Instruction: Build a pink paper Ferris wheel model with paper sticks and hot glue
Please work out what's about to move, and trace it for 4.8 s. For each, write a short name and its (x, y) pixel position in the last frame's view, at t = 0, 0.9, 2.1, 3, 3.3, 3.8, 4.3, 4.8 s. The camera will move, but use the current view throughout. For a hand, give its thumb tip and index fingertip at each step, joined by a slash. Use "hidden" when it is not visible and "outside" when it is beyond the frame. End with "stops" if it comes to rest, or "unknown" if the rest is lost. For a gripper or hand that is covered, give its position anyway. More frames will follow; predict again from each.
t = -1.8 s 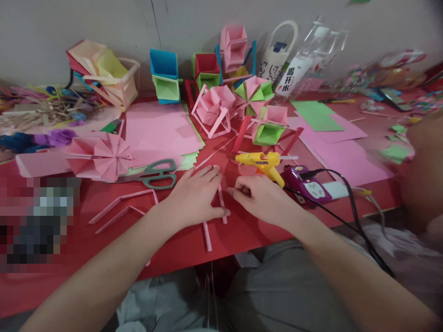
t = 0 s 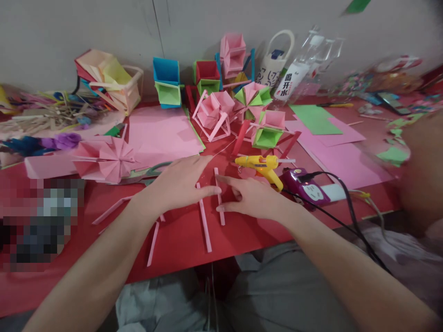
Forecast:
pink paper stick: (219, 196) (223, 196) (224, 197) (223, 194) (220, 185) (207, 173) (195, 158) (186, 149)
left hand: (219, 189)/(214, 160) (208, 187)/(215, 182) (212, 198)/(220, 196) (209, 190)/(222, 183) (206, 170)/(201, 156) (208, 163)/(205, 160) (194, 151)/(187, 148) (184, 145)/(179, 138)
right hand: (217, 208)/(216, 177) (226, 207)/(219, 178) (234, 186)/(220, 170) (225, 204)/(230, 208) (221, 196)/(230, 201) (218, 197)/(223, 203) (215, 193)/(218, 194) (227, 172)/(227, 181)

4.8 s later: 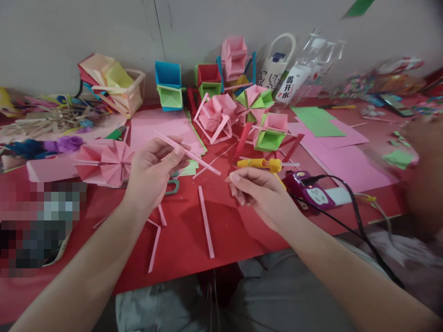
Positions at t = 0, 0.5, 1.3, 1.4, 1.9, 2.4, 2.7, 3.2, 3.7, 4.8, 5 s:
pink paper stick: (188, 153) (189, 158) (200, 167) (198, 166) (205, 173) (216, 181) (224, 175) stops
pink paper stick: (206, 221) (206, 221) (206, 221) (206, 221) (206, 221) (206, 221) (206, 221) (207, 219) (217, 212) (216, 193) (212, 200)
left hand: (185, 149)/(181, 142) (188, 150)/(185, 137) (202, 160)/(198, 158) (197, 154)/(196, 154) (205, 160)/(208, 163) (201, 201)/(203, 198) (201, 194)/(199, 193) (191, 177)/(192, 177) (190, 177)/(191, 179) (131, 204)/(132, 194) (113, 234)/(111, 226)
right hand: (230, 176)/(229, 185) (236, 169)/(235, 182) (218, 193)/(219, 195) (219, 192)/(220, 196) (213, 192)/(221, 201) (230, 191)/(231, 182) (226, 192)/(228, 189) (206, 213)/(213, 219) (215, 202)/(228, 213) (219, 196)/(224, 200) (216, 201)/(223, 206)

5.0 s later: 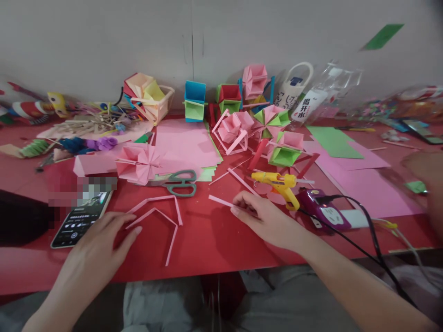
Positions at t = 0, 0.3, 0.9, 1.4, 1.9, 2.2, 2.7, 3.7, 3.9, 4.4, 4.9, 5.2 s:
pink paper stick: (244, 184) (244, 184) (244, 184) (244, 184) (244, 184) (244, 184) (250, 183) (225, 206) (227, 207) (233, 215) stops
pink paper stick: (232, 206) (236, 209) (247, 187) (243, 186) (239, 191) (238, 193) (220, 181) (236, 178) (236, 184) (234, 198) (223, 198) (224, 198)
bent pink paper strip: (165, 216) (178, 220) (227, 210) (213, 188) (215, 203) (215, 202) (189, 188) (201, 193) (204, 196) (208, 208) (210, 207) (211, 207)
left hand: (137, 226)/(135, 219) (145, 226)/(143, 223) (233, 192)/(231, 188) (222, 181)/(218, 179) (225, 189)/(221, 189) (223, 189)/(222, 190) (199, 174)/(196, 174) (211, 172)/(205, 173) (213, 176)/(208, 177) (213, 191)/(214, 195) (208, 188)/(213, 186) (205, 184)/(213, 182)
right hand: (232, 208)/(238, 214) (224, 216)/(234, 225) (226, 194)/(231, 205) (240, 183)/(238, 199) (238, 192)/(236, 198) (236, 193)/(232, 196) (257, 199)/(257, 199) (240, 212)/(239, 215) (240, 212)/(231, 212) (239, 207)/(234, 203) (228, 200)/(225, 200) (230, 201)/(228, 198)

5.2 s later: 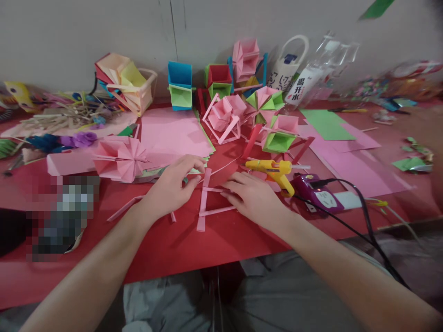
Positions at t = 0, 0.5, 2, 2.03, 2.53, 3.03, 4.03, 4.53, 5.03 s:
pink paper stick: (217, 190) (220, 193) (220, 187) (220, 187) (220, 187) (220, 187) (220, 187) (220, 187) (230, 200)
pink folded paper wheel: (121, 159) (121, 159) (121, 159) (121, 159) (122, 159) (140, 138) (185, 138) stops
yellow hot glue gun: (273, 169) (273, 169) (273, 169) (273, 169) (273, 169) (273, 169) (273, 169) (269, 167) (258, 171)
left hand: (196, 176)/(204, 174) (202, 197)/(208, 188) (183, 162)/(185, 161) (174, 158)/(173, 150) (129, 160)/(109, 130) (148, 144)/(130, 114) (188, 145)/(176, 124) (205, 189)/(206, 190) (201, 190)/(201, 196)
right hand: (224, 192)/(222, 189) (228, 193)/(226, 195) (227, 191)/(222, 188) (227, 192)/(222, 188) (230, 191)/(225, 188) (246, 204)/(246, 208) (278, 202)/(307, 207) (264, 176)/(270, 176) unknown

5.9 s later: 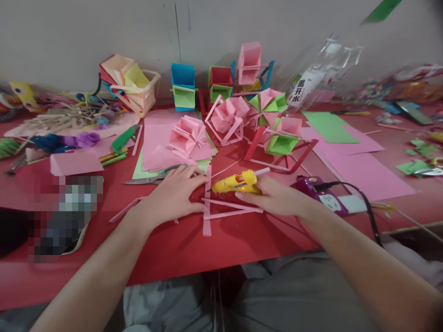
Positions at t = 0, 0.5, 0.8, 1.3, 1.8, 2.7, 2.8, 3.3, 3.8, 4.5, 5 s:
pink paper stick: (232, 205) (232, 205) (232, 205) (232, 205) (232, 205) (218, 191) (217, 189) (210, 187) (208, 189) stops
bent pink paper strip: (208, 203) (207, 203) (209, 202) (208, 201) (209, 201) (205, 201) (203, 201) (199, 203) stops
yellow hot glue gun: (239, 183) (240, 183) (249, 182) (258, 171) stops
left hand: (208, 209)/(210, 185) (208, 209)/(210, 185) (208, 207)/(211, 184) (206, 207)/(213, 185) (207, 206)/(214, 186) (204, 204)/(204, 185) (204, 205)/(202, 186) (199, 208)/(196, 189) stops
right hand: (236, 195)/(242, 199) (237, 195)/(248, 200) (246, 193)/(255, 197) (250, 184)/(250, 176) (284, 211)/(298, 212) (222, 192)/(218, 193) (221, 190)/(216, 192) (215, 189)/(211, 191) (214, 191)/(207, 194) (219, 191)/(205, 194) (222, 192)/(204, 193)

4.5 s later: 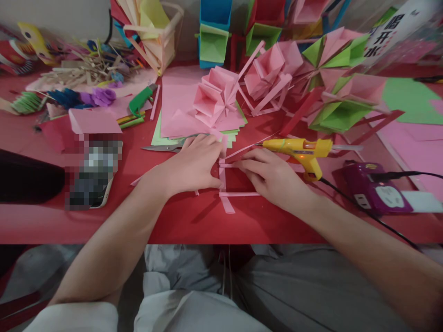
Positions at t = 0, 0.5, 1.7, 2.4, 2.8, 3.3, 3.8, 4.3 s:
pink paper stick: (253, 194) (253, 194) (253, 194) (238, 195) (239, 195) (251, 192) (257, 195) (257, 195)
pink paper stick: (234, 166) (232, 166) (235, 165) (255, 167) stops
right hand: (248, 168)/(231, 170) (250, 169)/(229, 168) (238, 177)/(223, 168) (239, 189)/(235, 190) (244, 196)/(240, 199) (257, 192)/(256, 196) (326, 204)/(336, 211) (303, 209)/(303, 213)

